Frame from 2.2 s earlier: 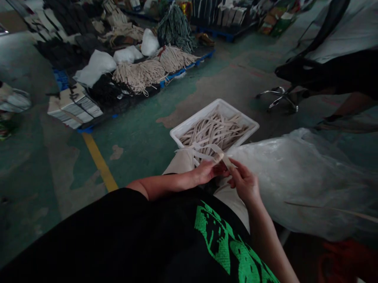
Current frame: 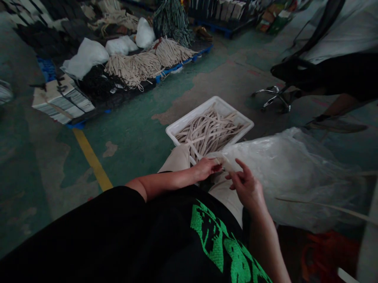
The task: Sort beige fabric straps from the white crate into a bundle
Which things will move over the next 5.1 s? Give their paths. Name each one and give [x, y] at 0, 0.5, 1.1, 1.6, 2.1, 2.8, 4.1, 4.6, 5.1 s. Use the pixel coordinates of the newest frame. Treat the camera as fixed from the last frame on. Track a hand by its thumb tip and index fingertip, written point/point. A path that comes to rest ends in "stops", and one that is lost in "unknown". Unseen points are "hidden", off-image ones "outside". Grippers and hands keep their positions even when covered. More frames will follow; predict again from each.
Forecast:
beige fabric strap: [228, 167] [227, 165] [245, 171] [229, 161] [220, 202] [220, 195] [217, 164] [213, 173] [211, 178]
left hand: [225, 160]/[222, 162] [228, 164]/[224, 166] [218, 186]/[211, 186] [167, 147]/[165, 148] [235, 167]/[228, 167] [235, 178]/[232, 172] [231, 160]/[224, 158] [220, 164]/[215, 163] [224, 171]/[218, 169]
right hand: [232, 173]/[235, 162] [235, 172]/[235, 163] [288, 155]/[278, 158] [331, 167]/[311, 167] [241, 171]/[226, 161] [218, 172]/[213, 183] [209, 165]/[206, 170] [216, 169]/[211, 160] [211, 167]/[207, 165]

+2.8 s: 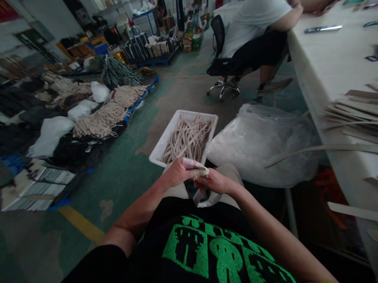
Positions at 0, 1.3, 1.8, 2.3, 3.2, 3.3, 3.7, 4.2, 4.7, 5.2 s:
beige fabric strap: [204, 197] [195, 168] [192, 180] [194, 184] [194, 177] [195, 171] [196, 174] [185, 160] [192, 159] [194, 158]
left hand: [204, 175]/[204, 170] [197, 161]/[194, 161] [190, 169]/[190, 170] [196, 173]/[196, 174] [188, 164]/[187, 169] [195, 169]/[194, 170] [200, 169]/[198, 171] [178, 148]/[178, 151] [192, 154]/[189, 161] [188, 153]/[187, 156]
right hand: [193, 177]/[197, 188] [192, 173]/[193, 179] [193, 175]/[187, 169] [191, 175]/[189, 174] [200, 178]/[198, 170] [195, 176]/[195, 174] [195, 175]/[193, 175] [195, 186]/[196, 193] [191, 162]/[187, 164] [189, 168]/[191, 177]

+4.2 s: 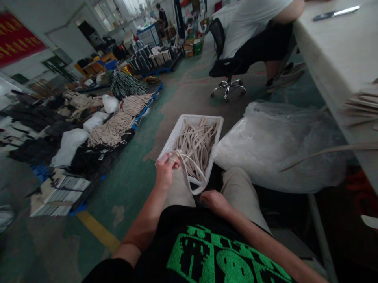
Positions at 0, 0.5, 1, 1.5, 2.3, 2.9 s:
beige fabric strap: [188, 167] [195, 166] [197, 164] [204, 170] [195, 164] [210, 190]
left hand: [179, 155]/[180, 158] [195, 161]/[192, 168] [190, 159]/[190, 162] [187, 158]/[184, 162] [197, 158]/[199, 162] [215, 194]/[216, 197]
right hand: [201, 193]/[202, 200] [194, 169]/[190, 171] [193, 175]/[195, 185] [225, 195]/[218, 194] [210, 163]/[203, 171] [214, 158]/[211, 161]

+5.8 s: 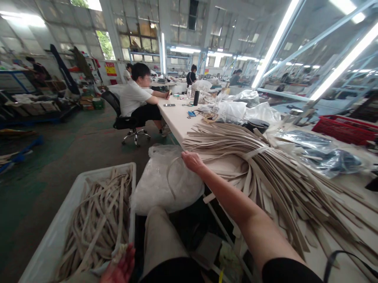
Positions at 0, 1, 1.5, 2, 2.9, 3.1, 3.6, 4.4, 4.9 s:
beige fabric strap: [172, 164] [105, 267] [100, 249] [96, 249] [88, 263] [95, 258] [90, 260] [120, 251] [96, 252]
left hand: [126, 252]/[123, 235] [104, 241]/[108, 238] [68, 252]/[77, 250] [81, 250]/[91, 246] [110, 246]/[114, 244] [108, 245]/[111, 243] [109, 241]/[115, 237] [107, 240]/[113, 238] [104, 241]/[111, 240]
right hand: [184, 158]/[183, 159] [129, 267]/[128, 264] [124, 240]/[128, 238] [115, 245]/[122, 242] [115, 245]/[115, 227] [115, 243]/[118, 223] [118, 240]/[117, 225] [116, 236]/[115, 221] [118, 236]/[116, 223]

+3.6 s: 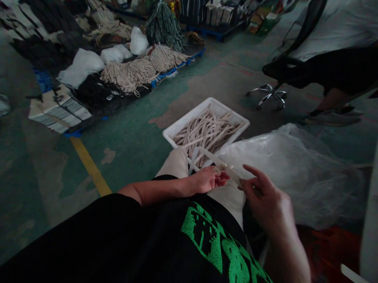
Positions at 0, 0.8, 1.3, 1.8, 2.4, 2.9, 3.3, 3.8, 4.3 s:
beige fabric strap: [227, 171] [259, 199] [232, 171] [228, 171] [242, 183] [216, 195] [230, 188] [252, 185] [229, 186]
left hand: [225, 167]/[226, 168] [229, 167]/[229, 169] [226, 165]/[225, 167] [225, 165]/[227, 169] [227, 175]/[237, 185] [196, 140]/[200, 139] [228, 183]/[226, 185] [247, 193]/[241, 195] [219, 193]/[214, 192]
right hand: [240, 178]/[240, 167] [238, 174]/[239, 162] [237, 175]/[237, 163] [235, 181]/[236, 167] [242, 180]/[235, 178] [275, 216]/[263, 219] [275, 166]/[259, 162] [272, 182]/[258, 176] [265, 187]/[254, 181]

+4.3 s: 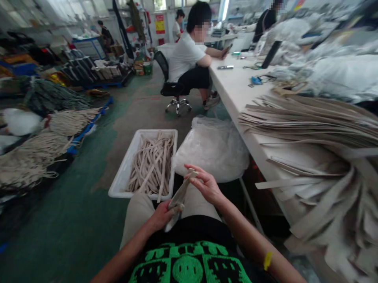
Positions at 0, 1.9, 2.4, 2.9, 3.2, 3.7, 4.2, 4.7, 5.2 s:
bunch of beige fabric straps: hidden [322, 124] [256, 89] [156, 175] [145, 185] [179, 201] [172, 193] [173, 191] [175, 195]
right hand: [190, 179]/[185, 179] [295, 115]/[296, 115] [239, 83]/[243, 81] [152, 175]/[150, 173] [152, 204]/[154, 199] [209, 218]/[211, 218] [182, 228]/[180, 226] [177, 204]/[174, 217] [174, 208]/[173, 219]

